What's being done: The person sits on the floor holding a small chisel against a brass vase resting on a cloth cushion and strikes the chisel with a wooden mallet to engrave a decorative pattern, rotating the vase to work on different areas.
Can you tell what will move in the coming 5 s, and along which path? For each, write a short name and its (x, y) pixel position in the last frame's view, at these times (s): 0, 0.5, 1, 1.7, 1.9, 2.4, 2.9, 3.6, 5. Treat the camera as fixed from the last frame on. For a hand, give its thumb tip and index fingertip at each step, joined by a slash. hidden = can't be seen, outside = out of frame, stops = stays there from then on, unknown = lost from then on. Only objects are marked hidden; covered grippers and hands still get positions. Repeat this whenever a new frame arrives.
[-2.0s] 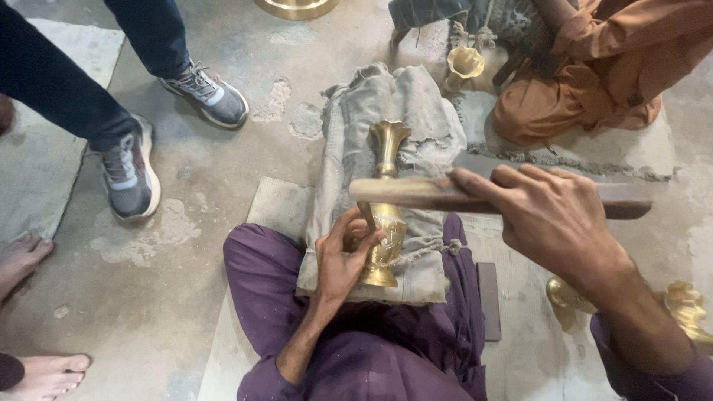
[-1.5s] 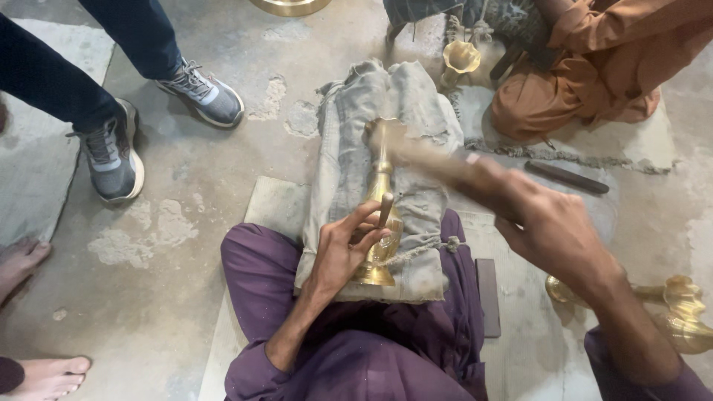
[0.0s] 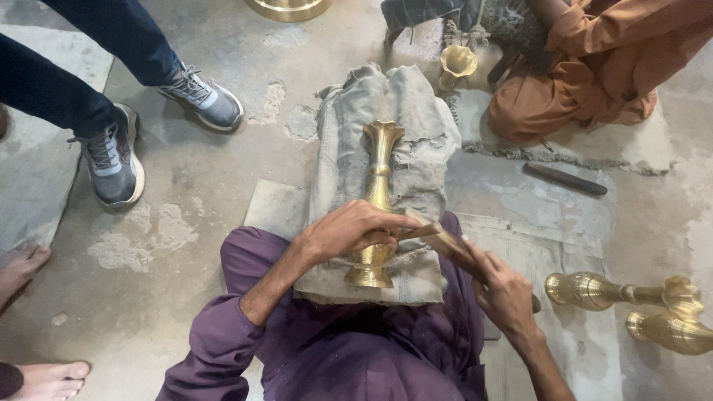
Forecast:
flat wooden mallet stick: (470, 258) (497, 248) (478, 235) (496, 187) (491, 185) (483, 188) (486, 188) (497, 193) (453, 173)
small chisel: (412, 233) (409, 232) (379, 203) (383, 201) (379, 204) (380, 207) (378, 208) (362, 212) (357, 218)
left hand: (393, 245)/(421, 227) (391, 243)/(414, 216) (380, 224)/(377, 189) (383, 224)/(379, 190) (381, 224)/(375, 191) (383, 227)/(377, 195) (382, 228)/(375, 197) (375, 229)/(362, 201) (370, 235)/(357, 208)
right hand: (477, 276)/(470, 239) (495, 260)/(511, 229) (483, 252)/(468, 211) (500, 198)/(471, 161) (496, 197)/(473, 153) (491, 192)/(464, 160) (495, 190)/(460, 165) (512, 213)/(476, 162) (472, 176)/(439, 153)

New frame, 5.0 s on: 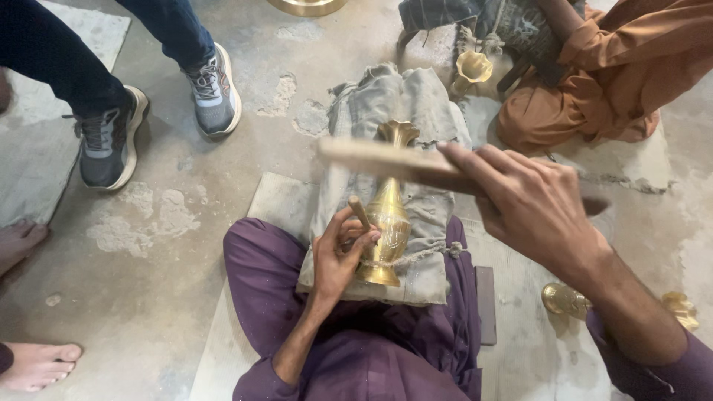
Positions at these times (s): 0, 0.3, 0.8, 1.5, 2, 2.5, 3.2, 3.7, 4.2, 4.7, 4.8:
flat wooden mallet stick: (462, 177) (453, 177) (458, 182) (491, 203) (487, 219) (487, 223) (498, 239) (491, 246) (488, 249) (492, 251) (524, 251)
small chisel: (362, 216) (357, 218) (362, 223) (368, 220) (387, 219) (395, 225) (406, 233) (406, 240) stops
left hand: (374, 234)/(363, 206) (373, 237)/(355, 208) (376, 240)/(361, 213) (379, 236)/(367, 205) (388, 238)/(389, 206) (386, 238)/(395, 208) (391, 249)/(412, 221) (393, 251)/(415, 227) (391, 252)/(411, 228) stops
right hand: (481, 181)/(450, 156) (473, 183)/(436, 154) (482, 194)/(447, 160) (502, 213)/(473, 177) (494, 227)/(489, 201) (497, 231)/(497, 203) (501, 244)/(512, 224) (502, 255)/(511, 231) (504, 256)/(505, 234) (502, 257)/(508, 240) (497, 257)/(506, 239)

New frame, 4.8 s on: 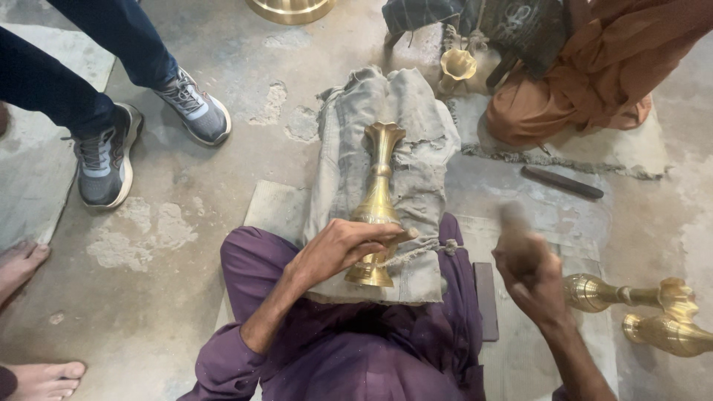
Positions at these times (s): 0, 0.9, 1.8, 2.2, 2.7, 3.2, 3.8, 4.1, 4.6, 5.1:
flat wooden mallet stick: (521, 245) (387, 285) (375, 281) (366, 295) (407, 287) (470, 245) (458, 178) (466, 172) (479, 169) (488, 194)
small chisel: (399, 238) (309, 230) (321, 218) (315, 221) (321, 214) (368, 184) (389, 192) (390, 194) (395, 195) (404, 202)
left hand: (384, 252)/(401, 225) (325, 240)/(310, 220) (343, 224)/(320, 210) (333, 225)/(312, 211) (337, 225)/(319, 204) (372, 211)/(364, 177) (385, 220)/(386, 186) (386, 222)/(388, 187) (388, 220)/(393, 188) (392, 226)/(404, 191)
right hand: (495, 252)/(503, 233) (399, 298)/(401, 273) (396, 300)/(392, 269) (394, 304)/(382, 275) (413, 301)/(411, 277) (416, 279)/(426, 270) (463, 221)/(470, 178) (474, 210)/(476, 164) (487, 215)/(481, 165) (489, 231)/(493, 181)

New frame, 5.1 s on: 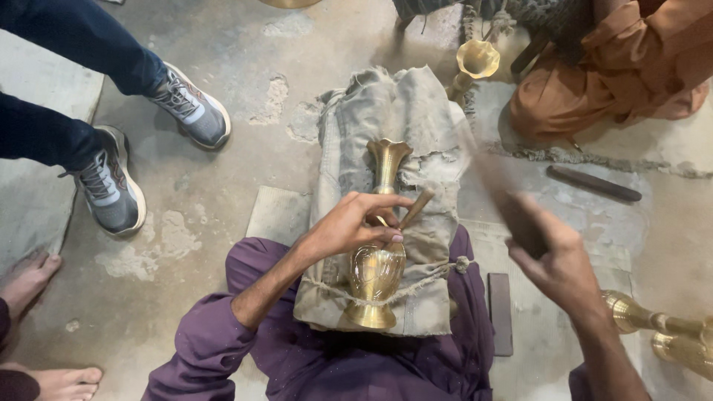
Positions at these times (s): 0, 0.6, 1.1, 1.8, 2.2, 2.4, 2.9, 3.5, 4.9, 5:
flat wooden mallet stick: (508, 203) (517, 235) (575, 291) (488, 277) (541, 251) (531, 247) (515, 217) (484, 156) (462, 131) (452, 125)
small chisel: (413, 212) (423, 231) (425, 255) (421, 232) (421, 239) (421, 237) (410, 212) (385, 195) (352, 205) (353, 203)
left hand: (400, 238)/(414, 200) (401, 247)/(428, 217) (395, 261)/(429, 245) (397, 250)/(426, 221) (394, 251)/(427, 227) (396, 249)/(426, 224) (399, 237)/(415, 199) (388, 224)/(383, 188) (375, 223)/(355, 202) (375, 224)/(356, 203)
right hand: (507, 243)/(514, 189) (512, 267)/(529, 226) (522, 272)/(539, 261) (494, 291)/(480, 251) (519, 269)/(544, 234) (521, 261)/(545, 229) (513, 235)/(516, 181) (485, 170)/(454, 138) (472, 136)/(411, 120) (473, 136)/(411, 113)

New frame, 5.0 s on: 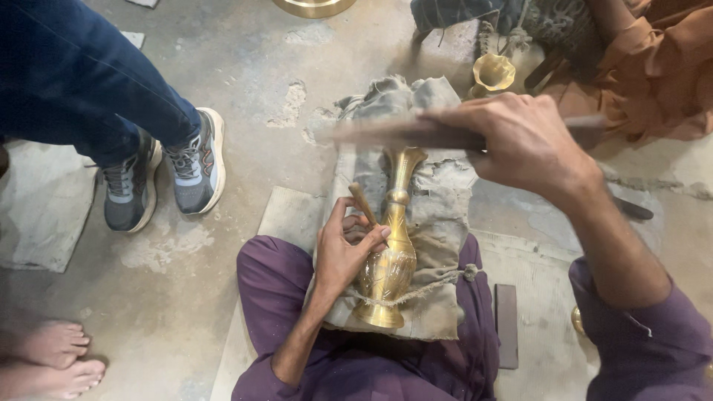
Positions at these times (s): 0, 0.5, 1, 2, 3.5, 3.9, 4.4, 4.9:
flat wooden mallet stick: (466, 135) (481, 140) (518, 179) (509, 208) (472, 142) (494, 166) (478, 142) (482, 145)
small chisel: (364, 207) (381, 201) (403, 203) (382, 201) (372, 210) (375, 212) (375, 210) (386, 208)
left hand: (385, 229)/(367, 207) (391, 229)/(377, 198) (400, 232)/(400, 194) (390, 230)/(383, 195) (389, 237)/(372, 206) (392, 236)/(374, 201) (393, 234)/(375, 203) (399, 234)/(383, 198)
right hand: (487, 147)/(427, 121) (502, 165)/(459, 118) (518, 197)/(495, 149) (515, 223)/(485, 185) (494, 165)/(455, 135) (508, 175)/(465, 144) (500, 168)/(466, 125) (499, 174)/(473, 128)

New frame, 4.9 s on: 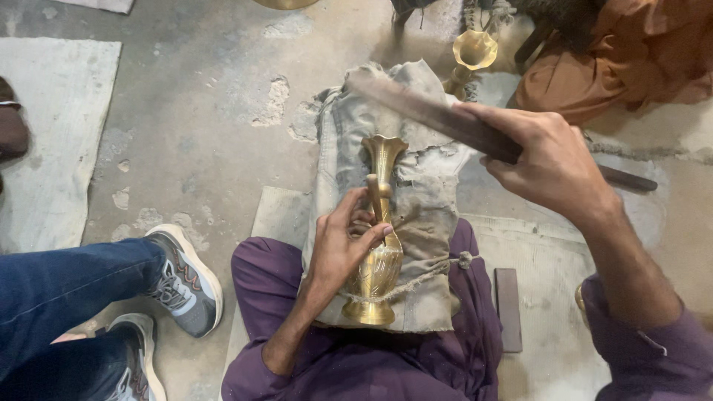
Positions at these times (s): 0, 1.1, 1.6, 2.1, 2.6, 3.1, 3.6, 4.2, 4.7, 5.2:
flat wooden mallet stick: (468, 128) (521, 206) (526, 216) (523, 234) (502, 250) (516, 252) (529, 240) (505, 214) (495, 177) (502, 167)
small chisel: (377, 200) (410, 204) (419, 217) (424, 223) (427, 222) (432, 236) (432, 230) (418, 208) (394, 194) (385, 193)
left hand: (391, 226)/(372, 190) (400, 233)/(407, 195) (404, 242)/(422, 206) (404, 246)/(428, 212) (405, 244)/(431, 213) (399, 249)/(436, 227) (404, 246)/(435, 219) (401, 234)/(415, 197) (394, 226)/(393, 188) (392, 224)/(383, 189)
right hand: (489, 157)/(457, 111) (510, 224)/(511, 171) (510, 253)/(529, 206) (501, 269)/(519, 231) (499, 282)/(513, 245) (497, 277)/(513, 248) (504, 273)/(519, 236) (512, 238)/(509, 191) (495, 208)/(494, 156) (509, 180)/(472, 144)

